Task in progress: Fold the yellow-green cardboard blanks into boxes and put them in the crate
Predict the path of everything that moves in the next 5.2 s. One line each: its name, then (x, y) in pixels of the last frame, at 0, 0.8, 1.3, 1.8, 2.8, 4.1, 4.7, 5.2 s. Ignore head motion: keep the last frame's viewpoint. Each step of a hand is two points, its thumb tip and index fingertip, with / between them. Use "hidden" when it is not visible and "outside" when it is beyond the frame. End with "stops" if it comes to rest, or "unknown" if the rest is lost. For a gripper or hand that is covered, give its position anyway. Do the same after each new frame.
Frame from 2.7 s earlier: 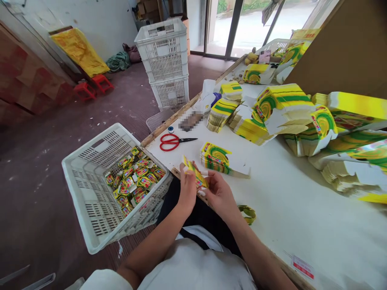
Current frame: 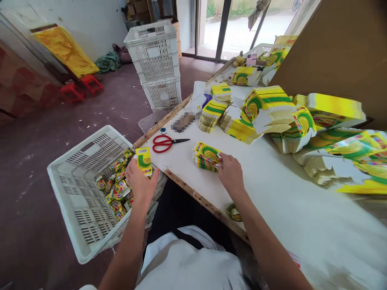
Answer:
yellow-green cardboard box: (144, 162) (134, 185) stops
yellow-green cardboard box: (209, 153) (181, 173) (185, 175) (196, 179) (198, 177) (201, 183) (196, 182) (197, 181)
left hand: (159, 168)/(142, 157) (181, 165)/(187, 165) (197, 174)/(186, 170) (191, 171)/(192, 180) (203, 192)/(197, 173) (205, 195)/(199, 171) (198, 191)/(194, 174) (199, 193)/(195, 175)
right hand: (222, 164)/(218, 154) (193, 190)/(196, 173) (191, 187)/(193, 180) (200, 176)/(198, 176) (210, 177)/(224, 153) (202, 179)/(197, 166) (204, 187)/(193, 170) (208, 190)/(196, 185)

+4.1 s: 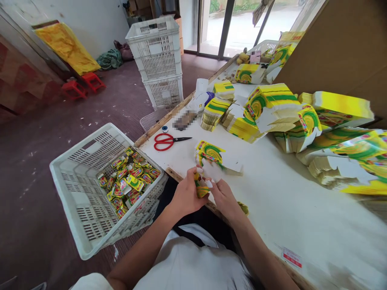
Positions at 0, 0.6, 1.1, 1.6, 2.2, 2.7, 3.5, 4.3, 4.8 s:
yellow-green cardboard box: (203, 182) (197, 181) (199, 180) (188, 175) hidden hidden hidden hidden hidden
yellow-green cardboard box: hidden hidden hidden (211, 151) (209, 150) (175, 175) (196, 174) (204, 187) (201, 183)
left hand: (206, 194)/(200, 170) (199, 190)/(195, 173) (200, 192)/(196, 174) (187, 182)/(182, 166) (185, 175)/(177, 165) (164, 161)/(177, 168) (202, 189)/(192, 163) (205, 197)/(205, 175) (199, 193)/(196, 170)
right hand: (203, 178)/(198, 165) (205, 186)/(194, 169) (209, 189)/(197, 184) (202, 185)/(203, 164) (221, 164)/(219, 152) (180, 198)/(186, 180) (203, 183)/(193, 185) (203, 178)/(193, 170) (206, 182)/(197, 167)

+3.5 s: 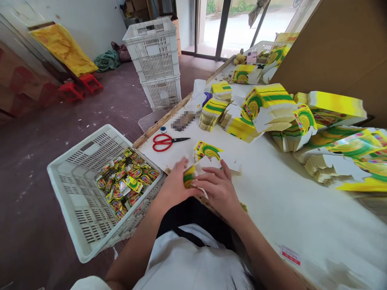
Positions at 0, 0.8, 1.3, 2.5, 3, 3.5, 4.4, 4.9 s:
yellow-green cardboard box: (195, 175) (202, 188) (200, 183) (137, 161) hidden hidden hidden hidden
yellow-green cardboard box: hidden hidden (209, 152) (209, 152) (196, 160) (183, 178) (199, 180) (202, 186)
left hand: (201, 189)/(190, 164) (204, 197)/(203, 175) (198, 193)/(195, 171) (150, 170)/(131, 159) (191, 180)/(184, 166) unknown
right hand: (202, 183)/(191, 186) (202, 179)/(192, 171) (205, 182)/(195, 167) (214, 165)/(214, 150) (205, 175)/(209, 159) (188, 188)/(190, 177) (204, 175)/(199, 164) (199, 183)/(194, 166)

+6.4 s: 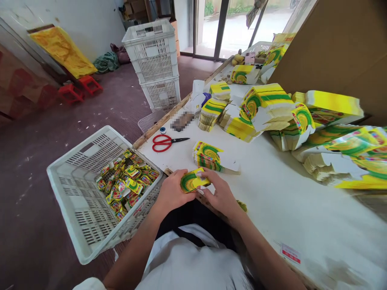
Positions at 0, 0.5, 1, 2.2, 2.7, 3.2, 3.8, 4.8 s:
yellow-green cardboard box: (193, 180) (137, 169) (145, 179) stops
yellow-green cardboard box: (209, 151) (208, 152) (188, 169) (193, 178) (200, 180) (198, 184) (195, 179) (195, 180)
left hand: (196, 192)/(190, 173) (151, 170)/(135, 160) (189, 176)/(190, 168) (197, 190)/(192, 175) (202, 193)/(194, 167) (200, 197)/(198, 175) (195, 190)/(190, 173) (197, 193)/(192, 175)
right hand: (200, 187)/(197, 176) (218, 162)/(216, 153) (201, 182)/(203, 166) (200, 180)/(201, 163) (196, 178)/(185, 178) (194, 188)/(190, 168) (208, 182)/(195, 178) (205, 187)/(194, 180)

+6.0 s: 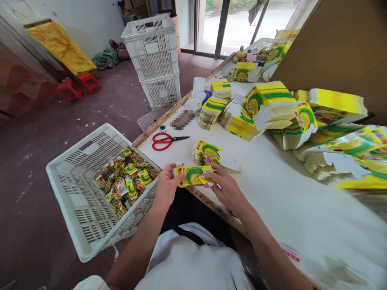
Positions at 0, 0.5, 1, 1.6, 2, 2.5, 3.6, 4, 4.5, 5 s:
yellow-green cardboard box: (193, 176) (197, 177) (163, 184) (126, 193) stops
yellow-green cardboard box: hidden (209, 151) (209, 153) (207, 150) (189, 167) (188, 175) (209, 184) (207, 183) (198, 173) (196, 176)
left hand: (191, 172)/(182, 165) (193, 174)/(186, 168) (130, 167)/(113, 164) (196, 176)/(191, 169) (186, 163)/(200, 159) unknown
right hand: (211, 181)/(200, 179) (199, 181)/(206, 163) (220, 161)/(218, 150) (219, 160)/(219, 149) (201, 183)/(207, 171) (191, 190)/(194, 173) (209, 174)/(202, 163) (206, 185)/(200, 168) (214, 181)/(206, 164) (211, 186)/(204, 178)

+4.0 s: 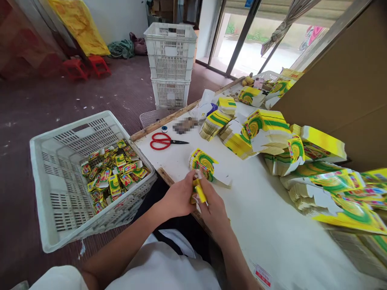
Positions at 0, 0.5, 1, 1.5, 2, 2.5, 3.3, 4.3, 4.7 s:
yellow-green cardboard box: (198, 191) (192, 179) (189, 182) (136, 161) hidden hidden hidden hidden hidden
yellow-green cardboard box: hidden hidden (203, 161) (203, 161) (198, 164) (186, 177) (195, 192) (185, 181) (187, 187)
left hand: (195, 202)/(201, 176) (190, 180)/(181, 166) (190, 178)/(181, 168) (139, 156)/(134, 155) (186, 178)/(182, 170) (180, 168)/(184, 171) (199, 206)/(198, 180) (186, 179)/(173, 167) (187, 175)/(180, 171)
right hand: (196, 193)/(193, 175) (204, 191)/(200, 173) (201, 195)/(195, 186) (211, 175)/(215, 162) (204, 181)/(209, 166) (187, 190)/(191, 181) (203, 185)/(207, 168) (200, 190)/(191, 181) (193, 196)/(187, 187)

